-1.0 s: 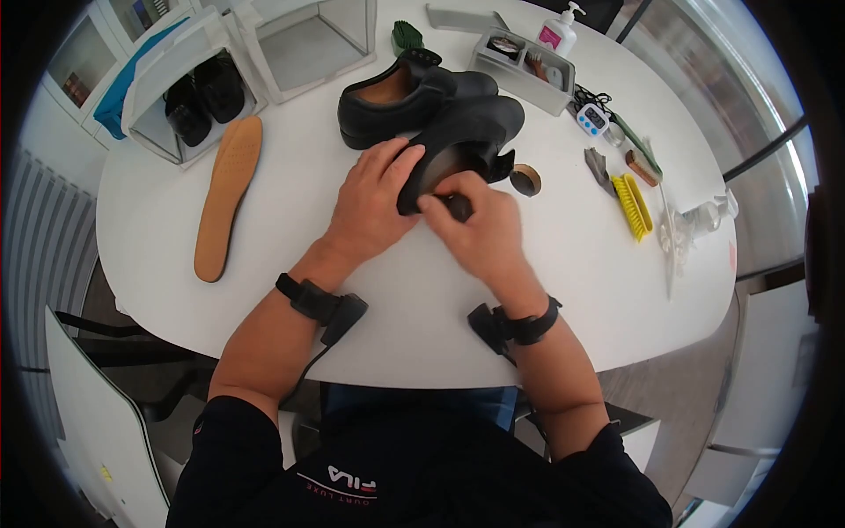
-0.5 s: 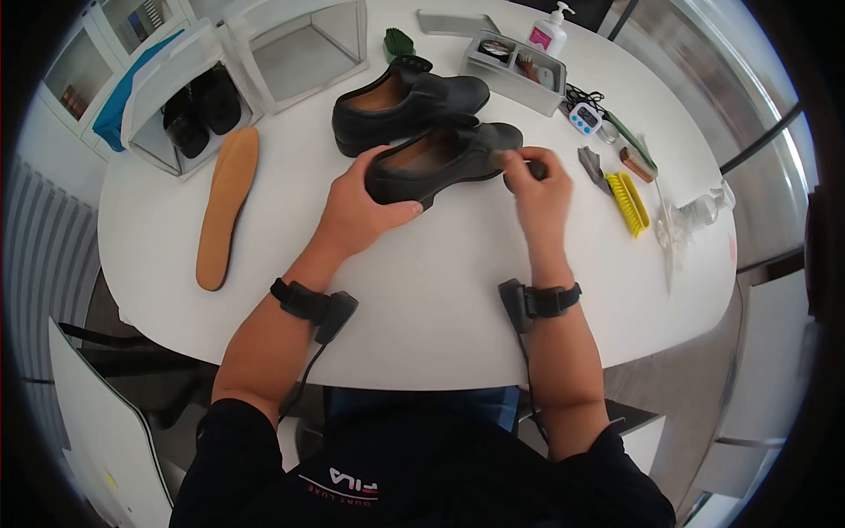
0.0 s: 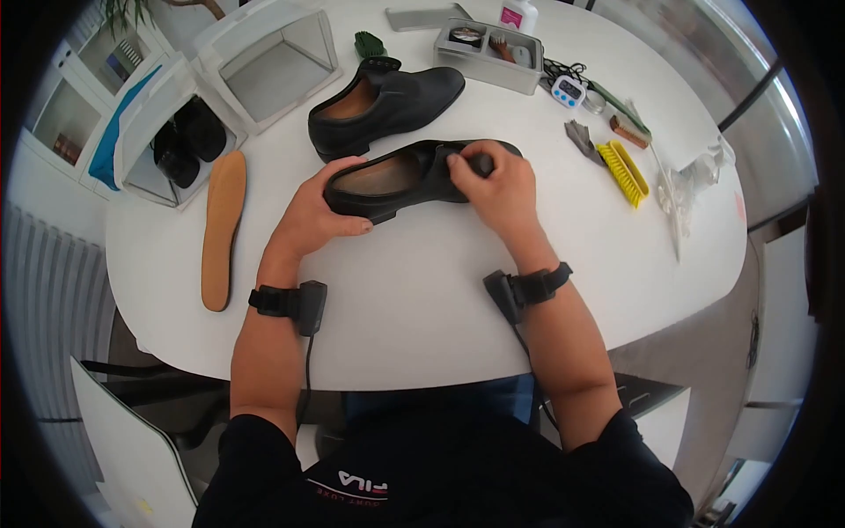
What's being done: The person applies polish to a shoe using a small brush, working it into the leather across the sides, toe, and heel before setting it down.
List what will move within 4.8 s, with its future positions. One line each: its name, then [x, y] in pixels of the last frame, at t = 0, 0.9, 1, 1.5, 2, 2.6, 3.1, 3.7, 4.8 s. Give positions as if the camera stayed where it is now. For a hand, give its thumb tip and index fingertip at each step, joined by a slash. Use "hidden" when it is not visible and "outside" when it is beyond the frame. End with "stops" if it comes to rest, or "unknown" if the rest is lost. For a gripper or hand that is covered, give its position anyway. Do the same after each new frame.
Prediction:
black leather shoe: [420, 177] [436, 174] [434, 164] [410, 161] [408, 166] [403, 167] [407, 163] [402, 176] [400, 192]
small dark-handled polish brush: [478, 164] [492, 153] [498, 152] [469, 177] [435, 218] [458, 174] [457, 186] [444, 196] [475, 162]
left hand: [368, 224]/[366, 163] [450, 143]/[432, 163] [450, 153]/[437, 167] [411, 162]/[421, 167] [412, 191]/[416, 185] [414, 154]/[437, 162] [413, 157]/[434, 162] [440, 197]/[441, 191] [446, 194]/[446, 174]
right hand: [464, 152]/[476, 154] [469, 150]/[477, 156] [470, 151]/[478, 154] [448, 187]/[460, 179] [430, 226]/[434, 213] [429, 180]/[440, 160] [444, 199]/[448, 181] [423, 189]/[436, 178] [439, 162]/[456, 153]

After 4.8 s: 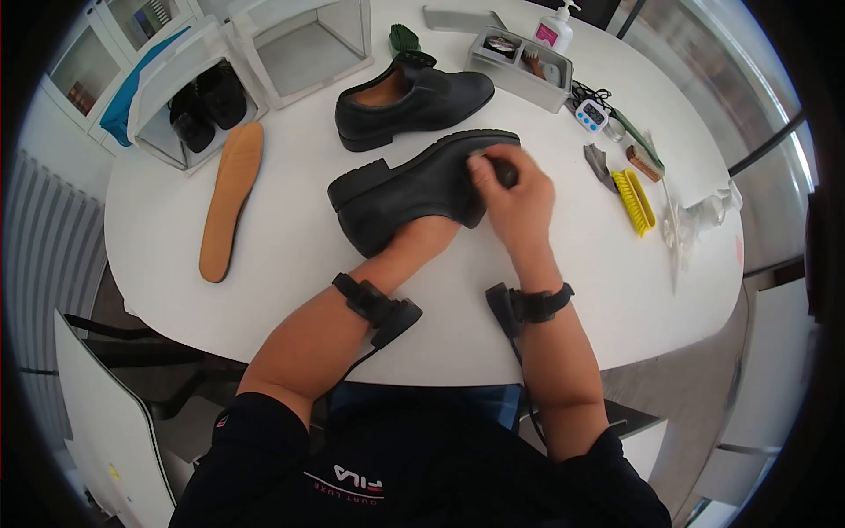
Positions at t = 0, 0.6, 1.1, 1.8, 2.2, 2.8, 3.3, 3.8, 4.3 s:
small dark-handled polish brush: [500, 170] [483, 169] [542, 156] [526, 165] [519, 165] [480, 189] [480, 180] [447, 189] [443, 165]
left hand: [465, 197]/[468, 177] [463, 197]/[462, 173] [450, 205]/[461, 185] [456, 196]/[457, 175] [455, 195]/[461, 173] [470, 211]/[473, 192] [457, 208]/[465, 188] [460, 209]/[452, 187] [481, 198]/[474, 188]
right hand: [467, 165]/[483, 158] [454, 166]/[468, 154] [524, 137]/[528, 145] [496, 156]/[506, 154] [496, 151]/[506, 152] [450, 183]/[465, 180] [440, 173]/[456, 169] [413, 174]/[430, 175] [413, 161]/[432, 151]

